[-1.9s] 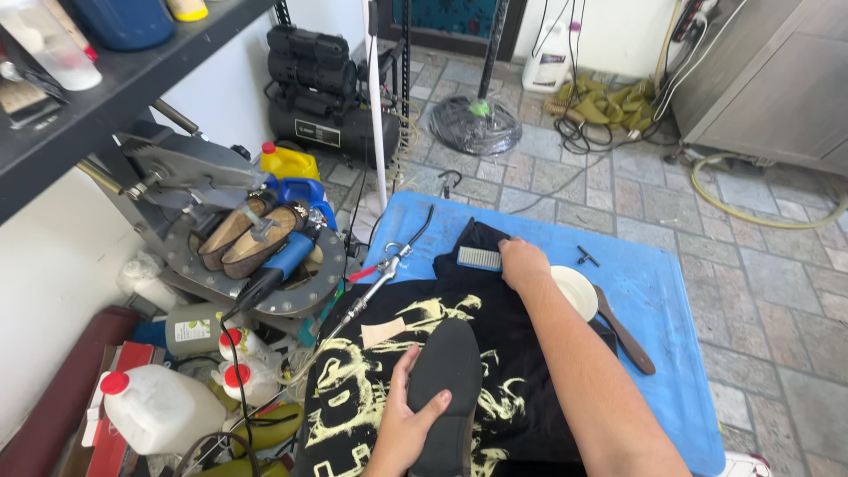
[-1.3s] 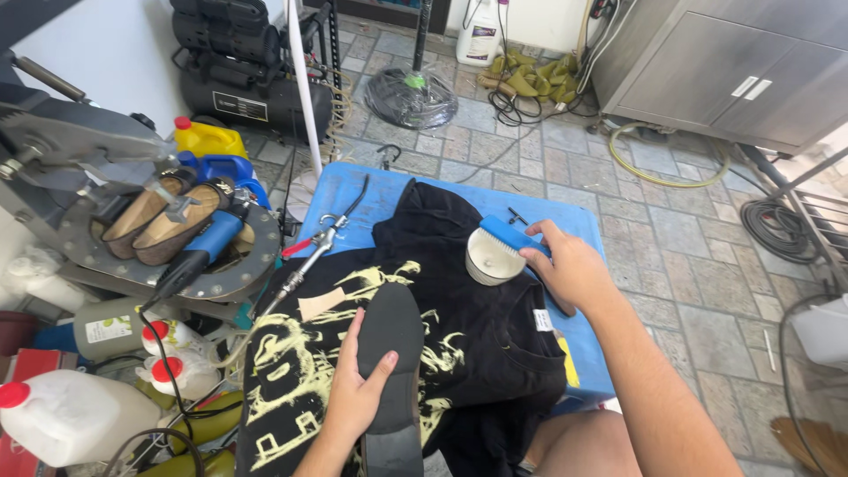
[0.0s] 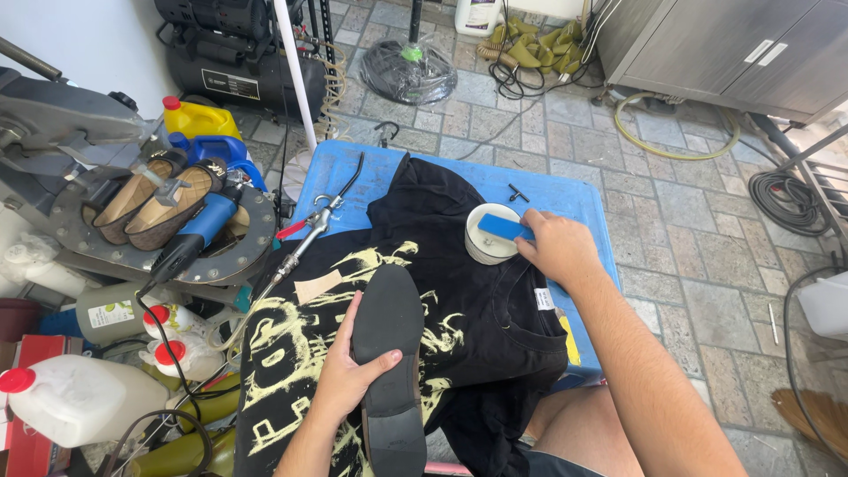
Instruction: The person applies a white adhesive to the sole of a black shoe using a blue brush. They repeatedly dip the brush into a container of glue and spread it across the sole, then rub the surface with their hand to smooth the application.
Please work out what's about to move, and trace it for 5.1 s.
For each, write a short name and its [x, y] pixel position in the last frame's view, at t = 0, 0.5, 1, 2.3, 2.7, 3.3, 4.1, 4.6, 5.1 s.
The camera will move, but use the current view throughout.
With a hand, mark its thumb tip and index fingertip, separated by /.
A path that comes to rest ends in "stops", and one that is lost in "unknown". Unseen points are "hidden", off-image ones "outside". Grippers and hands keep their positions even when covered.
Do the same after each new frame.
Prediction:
black shoe: [390, 370] [389, 371] [394, 370] [389, 370] [392, 375] [391, 371] [384, 336] [387, 346] [393, 351]
blue brush: [514, 233] [514, 230] [531, 223] [445, 299] [443, 300] [436, 321] [460, 303] [458, 293] [464, 307]
left hand: [399, 355]/[360, 294] [399, 355]/[358, 299] [407, 373]/[358, 293] [394, 368]/[364, 293] [396, 360]/[345, 316] [412, 382]/[350, 315] [389, 350]/[355, 324] [400, 399]/[344, 332] [401, 401]/[354, 336]
right hand: [517, 240]/[526, 224] [514, 245]/[527, 225] [538, 237]/[549, 239] [442, 318]/[448, 291] [445, 306]/[453, 282] [436, 333]/[443, 308] [458, 314]/[471, 301] [455, 304]/[472, 289] [462, 320]/[477, 299]

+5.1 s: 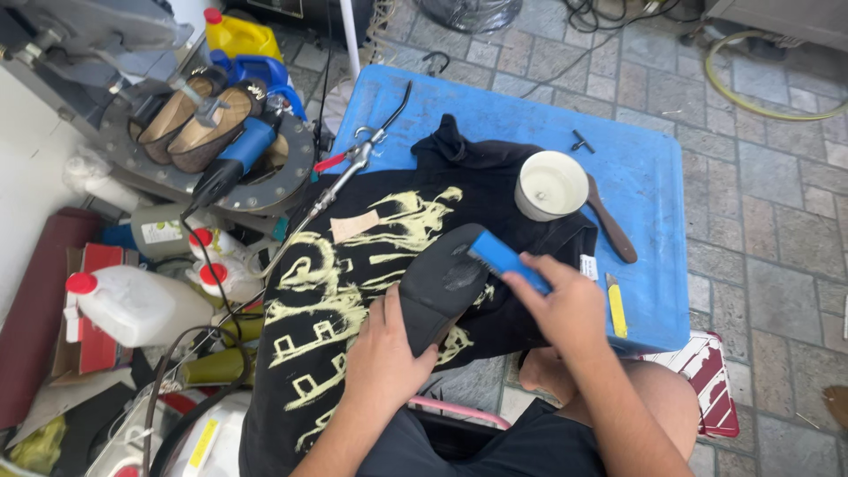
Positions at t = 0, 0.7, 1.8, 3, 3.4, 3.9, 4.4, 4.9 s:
black shoe: [429, 299] [440, 299] [445, 290] [446, 291] [448, 292] [450, 292] [443, 295] [454, 292]
blue brush: [509, 264] [574, 188] [503, 290] [514, 265] [495, 274] [500, 292] [505, 291] [576, 188]
left hand: [433, 349]/[391, 280] [444, 353]/[396, 271] [423, 347]/[424, 245] [427, 349]/[423, 248] [426, 349]/[422, 247] [429, 351]/[425, 249] [426, 350]/[421, 250] [433, 342]/[415, 256]
right hand: [506, 277]/[524, 257] [569, 200]/[591, 187] [504, 302]/[516, 278] [505, 287]/[521, 271] [494, 293]/[510, 275] [499, 306]/[515, 286] [500, 308]/[509, 288] [574, 207]/[594, 189]

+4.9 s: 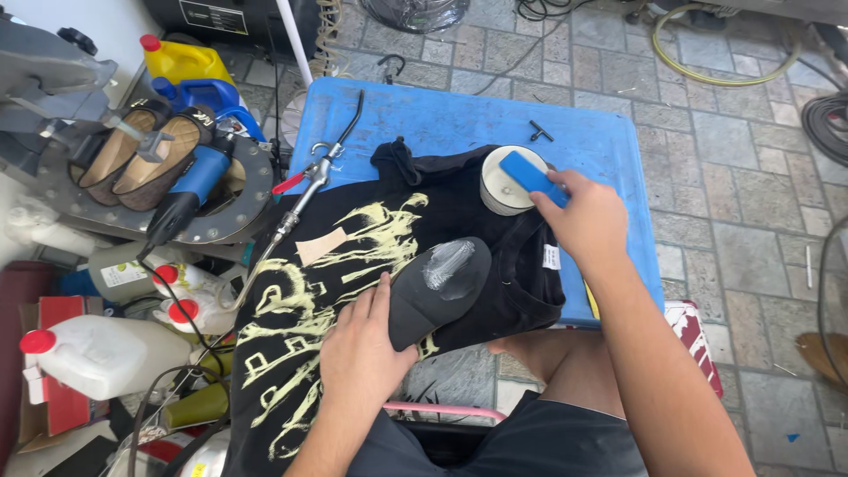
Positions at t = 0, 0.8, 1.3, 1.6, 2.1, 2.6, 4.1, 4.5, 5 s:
blue brush: [535, 180] [551, 192] [513, 270] [503, 275] [455, 294] [461, 272] [429, 305] [445, 298] [473, 307]
left hand: [412, 352]/[382, 268] [408, 352]/[378, 270] [414, 347]/[374, 270] [414, 345]/[374, 269] [413, 349]/[373, 271] [411, 350]/[371, 276] [413, 355]/[371, 280] stops
right hand: [536, 199]/[553, 179] [545, 208]/[568, 192] [513, 288]/[529, 265] [492, 297]/[507, 271] [463, 302]/[476, 271] [455, 299]/[468, 270] [431, 319]/[444, 280] [436, 319]/[445, 285] [473, 329]/[482, 294]

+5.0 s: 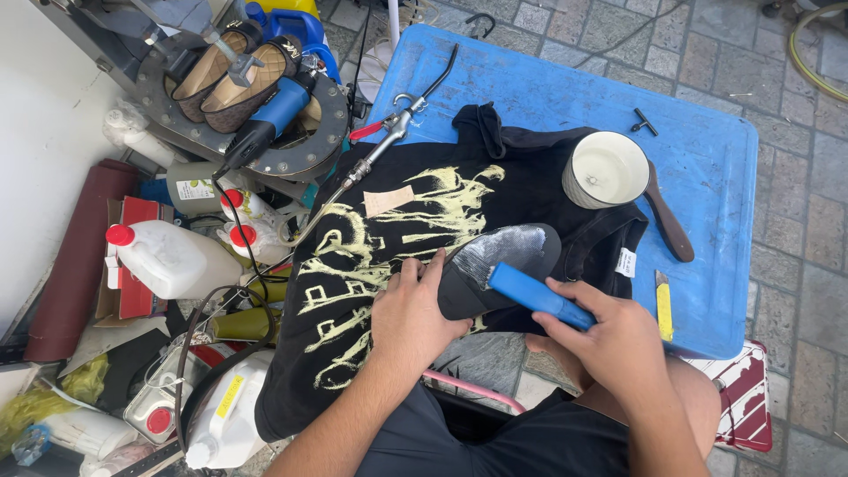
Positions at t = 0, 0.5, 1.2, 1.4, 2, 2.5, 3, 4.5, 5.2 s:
blue brush: [541, 297] [547, 298] [558, 307] [535, 324] [545, 327] [570, 314] [543, 314] [554, 305] [560, 266]
right hand: [537, 319]/[553, 286] [539, 322]/[550, 280] [538, 334]/[559, 301] [535, 336]/[555, 303] [545, 338]/[561, 304] [548, 339]/[569, 312] [540, 327]/[560, 293] [549, 310]/[571, 287] [549, 278]/[568, 260]

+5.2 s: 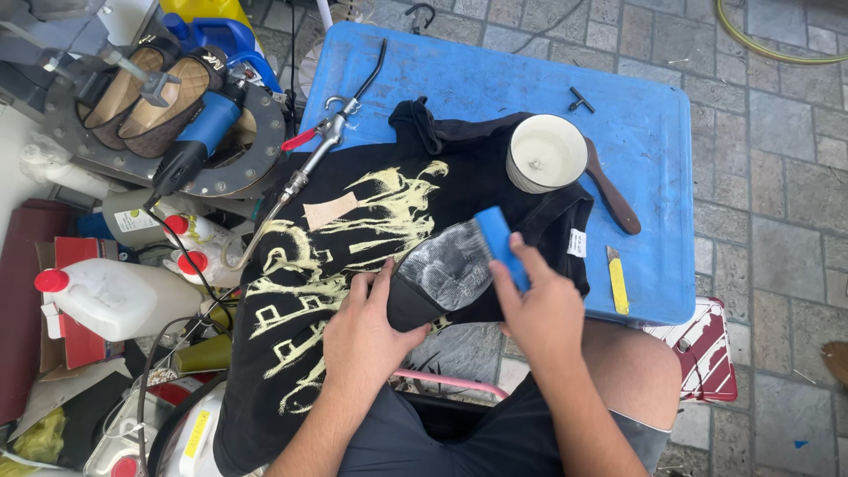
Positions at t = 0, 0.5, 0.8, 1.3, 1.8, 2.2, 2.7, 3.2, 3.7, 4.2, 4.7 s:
blue brush: [505, 249] [477, 263] [443, 270] [475, 242] [437, 282] [459, 295] [456, 294] [469, 297] [484, 306] [498, 315] [528, 275]
right hand: [494, 263]/[513, 242] [470, 274]/[486, 242] [450, 274]/[466, 236] [455, 276]/[474, 243] [435, 302]/[445, 261] [449, 317]/[456, 273] [456, 320]/[463, 279] [462, 321]/[471, 280] [477, 330]/[489, 289] [489, 329]/[504, 289] [515, 295]/[532, 265]

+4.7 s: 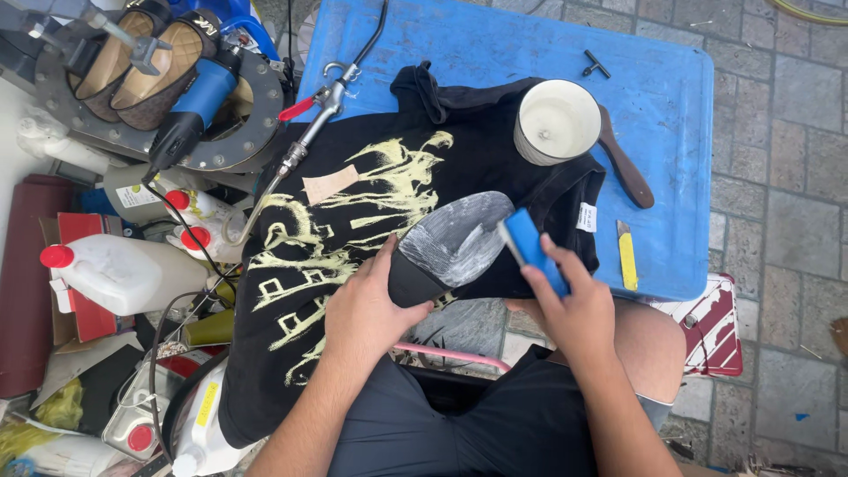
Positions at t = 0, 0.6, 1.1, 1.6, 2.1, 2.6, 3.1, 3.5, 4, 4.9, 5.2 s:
blue brush: [535, 253] [522, 227] [528, 234] [526, 257] [474, 238] [471, 280] [483, 282] [443, 237] [476, 242] [474, 304] [435, 281]
right hand: [521, 274]/[540, 243] [511, 245]/[532, 223] [518, 248]/[542, 222] [513, 275]/[532, 247] [462, 262]/[482, 229] [480, 305]/[473, 262] [481, 313]/[479, 269] [438, 268]/[449, 229] [470, 269]/[483, 234] [472, 326]/[480, 281] [432, 303]/[443, 261]

